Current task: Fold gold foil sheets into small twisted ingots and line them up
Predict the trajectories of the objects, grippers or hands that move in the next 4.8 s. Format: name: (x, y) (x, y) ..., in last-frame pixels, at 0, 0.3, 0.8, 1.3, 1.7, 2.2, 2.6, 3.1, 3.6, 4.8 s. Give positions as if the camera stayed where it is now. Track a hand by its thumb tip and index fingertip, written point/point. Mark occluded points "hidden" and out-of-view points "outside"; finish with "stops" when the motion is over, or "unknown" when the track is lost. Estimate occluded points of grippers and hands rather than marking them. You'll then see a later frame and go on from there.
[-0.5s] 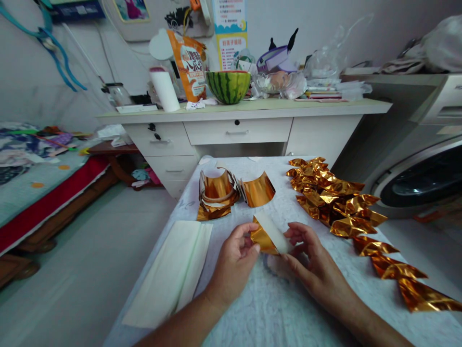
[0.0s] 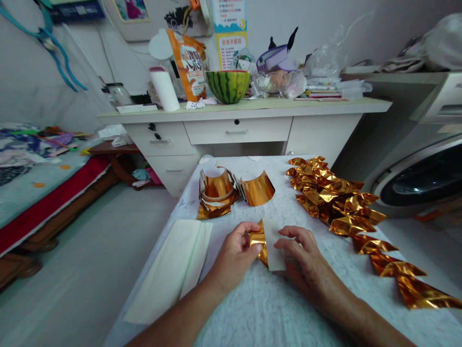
left hand: (264, 246)/(261, 231) (259, 249)/(270, 235) (259, 249)/(268, 239) (258, 260)/(262, 262) (257, 263)/(262, 264) (258, 262)/(263, 265) (259, 263)/(263, 265) (263, 265)/(262, 264) stops
right hand: (293, 261)/(274, 248) (284, 268)/(272, 275) (269, 269)/(267, 274) (272, 265)/(272, 268) (271, 261)/(271, 264) (270, 258)/(271, 265) (270, 257)/(270, 264) (270, 259)/(271, 264) (271, 257)/(271, 264) (270, 257)/(270, 259)

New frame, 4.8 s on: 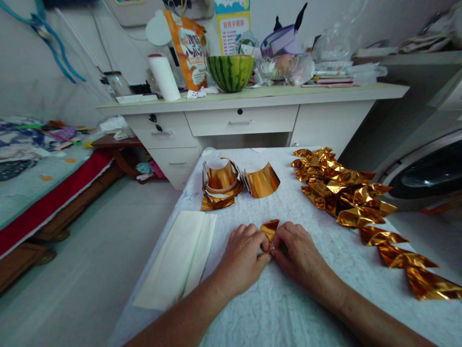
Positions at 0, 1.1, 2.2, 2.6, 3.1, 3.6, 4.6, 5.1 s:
left hand: (269, 256)/(268, 253) (266, 255)/(267, 253) (260, 251)/(266, 245) (263, 243)/(266, 242) (257, 231)/(265, 227) (261, 237)/(272, 232) (273, 255)/(277, 248) (274, 255)/(276, 256)
right hand: (275, 248)/(275, 249) (289, 234)/(280, 223) (287, 237)/(287, 240) (288, 232)/(292, 233) (282, 237)/(282, 240) (288, 237)/(278, 245) (284, 267)/(279, 251) (289, 253)/(284, 255)

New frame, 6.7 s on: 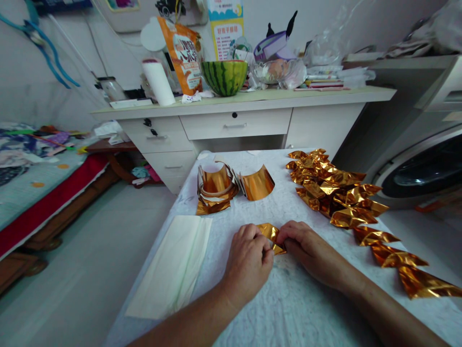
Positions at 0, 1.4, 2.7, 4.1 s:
left hand: (267, 251)/(270, 256) (265, 253)/(274, 251) (263, 255)/(274, 250) (259, 241)/(261, 246)
right hand: (285, 239)/(279, 248) (275, 250)/(278, 249) (295, 259)/(276, 249) (276, 256)/(274, 254)

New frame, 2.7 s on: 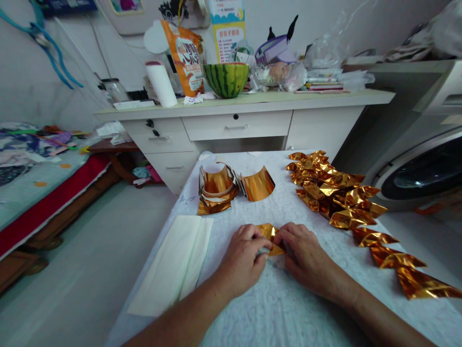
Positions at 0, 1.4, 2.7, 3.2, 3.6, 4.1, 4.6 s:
left hand: (263, 255)/(274, 250) (259, 242)/(261, 246) (268, 259)/(264, 260) (257, 251)/(262, 254) (257, 250)/(258, 255) (256, 246)/(253, 251) (254, 247)/(249, 251)
right hand: (295, 259)/(275, 249) (276, 256)/(274, 254) (273, 255)/(269, 259) (280, 251)/(274, 254) (280, 248)/(277, 255) (280, 244)/(282, 254) (279, 242)/(282, 251)

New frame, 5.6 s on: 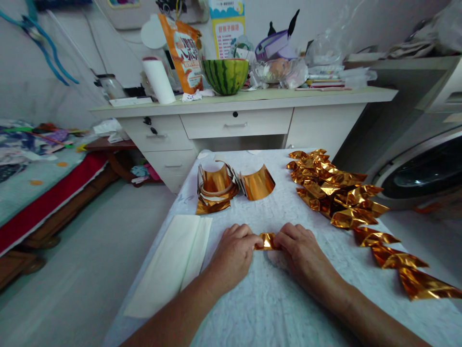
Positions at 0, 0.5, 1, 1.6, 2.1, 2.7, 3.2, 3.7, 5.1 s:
left hand: (252, 245)/(266, 249) (255, 244)/(262, 248) (248, 244)/(259, 247) (248, 243)/(259, 247) (255, 249)/(258, 247) (256, 248)/(258, 247) (259, 243)/(254, 258) (265, 249)/(254, 259) (263, 249)/(254, 256)
right hand: (281, 244)/(276, 251) (266, 243)/(273, 247) (278, 243)/(275, 245) (289, 241)/(278, 240) (281, 243)/(282, 242) (283, 242)/(285, 246) (281, 242)/(281, 248) (271, 251)/(279, 260) (291, 232)/(297, 242)

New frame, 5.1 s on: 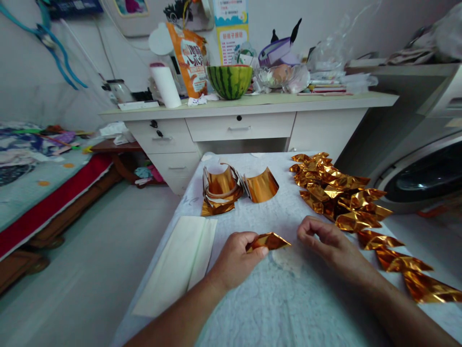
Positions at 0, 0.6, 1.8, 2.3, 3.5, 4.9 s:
gold foil sheet with white back: (270, 242) (275, 241) (273, 236) (272, 241) (274, 250) (281, 251)
left hand: (268, 250)/(259, 257) (264, 246)/(258, 257) (261, 242)/(267, 235) (256, 246)/(268, 240) (261, 248)/(270, 241) (270, 250)/(264, 252)
right hand: (295, 234)/(301, 244) (286, 244)/(290, 254) (285, 245)/(289, 243) (286, 245)/(289, 253) (285, 249)/(287, 255) (299, 252)/(296, 255)

